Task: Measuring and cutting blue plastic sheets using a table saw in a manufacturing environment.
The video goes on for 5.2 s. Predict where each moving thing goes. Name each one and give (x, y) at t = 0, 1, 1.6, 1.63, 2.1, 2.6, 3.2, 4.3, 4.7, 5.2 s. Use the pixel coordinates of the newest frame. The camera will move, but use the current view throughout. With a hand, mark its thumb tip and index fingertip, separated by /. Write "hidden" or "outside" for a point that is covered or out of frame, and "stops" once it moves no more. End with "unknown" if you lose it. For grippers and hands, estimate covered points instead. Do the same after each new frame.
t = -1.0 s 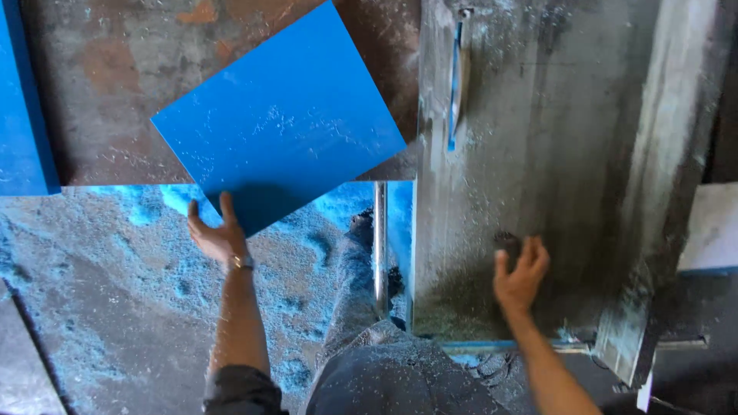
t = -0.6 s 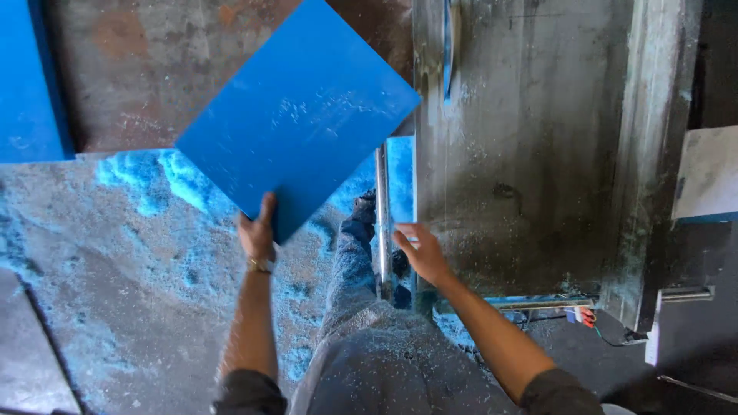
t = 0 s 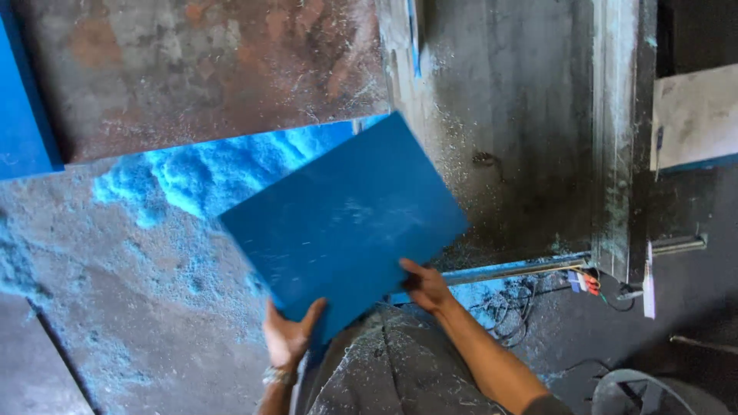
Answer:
blue plastic sheet: (344, 226) (560, 116) (548, 88) (547, 88) (548, 82) (554, 74) (553, 68) (549, 60) (553, 52) (560, 38)
left hand: (322, 298)/(290, 284) (487, 156)/(445, 152) (469, 157)/(443, 148) (468, 158)/(442, 148) (506, 169)/(512, 110) (523, 156)/(530, 99) (522, 152)/(532, 94) (526, 142)/(532, 82) (526, 129)/(534, 74) (532, 124)/(538, 62)
right hand: (406, 259)/(398, 246) (575, 172)/(546, 195) (528, 175)/(542, 139) (526, 175)/(539, 133) (530, 170)/(543, 106) (533, 164)/(550, 99) (535, 162)/(553, 94) (532, 154)/(549, 84) (535, 147)/(552, 77) (536, 138)/(552, 67)

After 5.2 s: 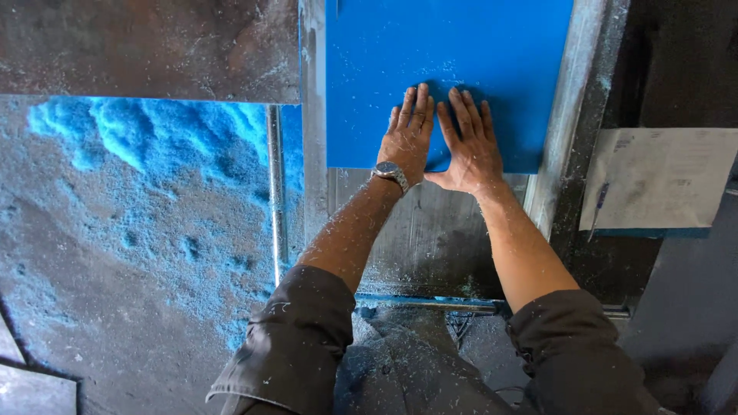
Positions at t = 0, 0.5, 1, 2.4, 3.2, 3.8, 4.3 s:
blue plastic sheet: (444, 78) (444, 69) (445, 51) (440, 1) outside outside hidden
left hand: (423, 159)/(429, 95) (423, 140)/(431, 84) (437, 146)/(439, 105) (444, 222)/(440, 186) (445, 221)/(440, 186) (327, 370)/(325, 351) (243, 412)/(244, 401)
right hand: (424, 176)/(443, 104) (427, 166)/(441, 94) (431, 141)/(445, 76) (429, 92)/(458, 37) outside (383, 312)/(394, 307) (259, 384)/(276, 372)

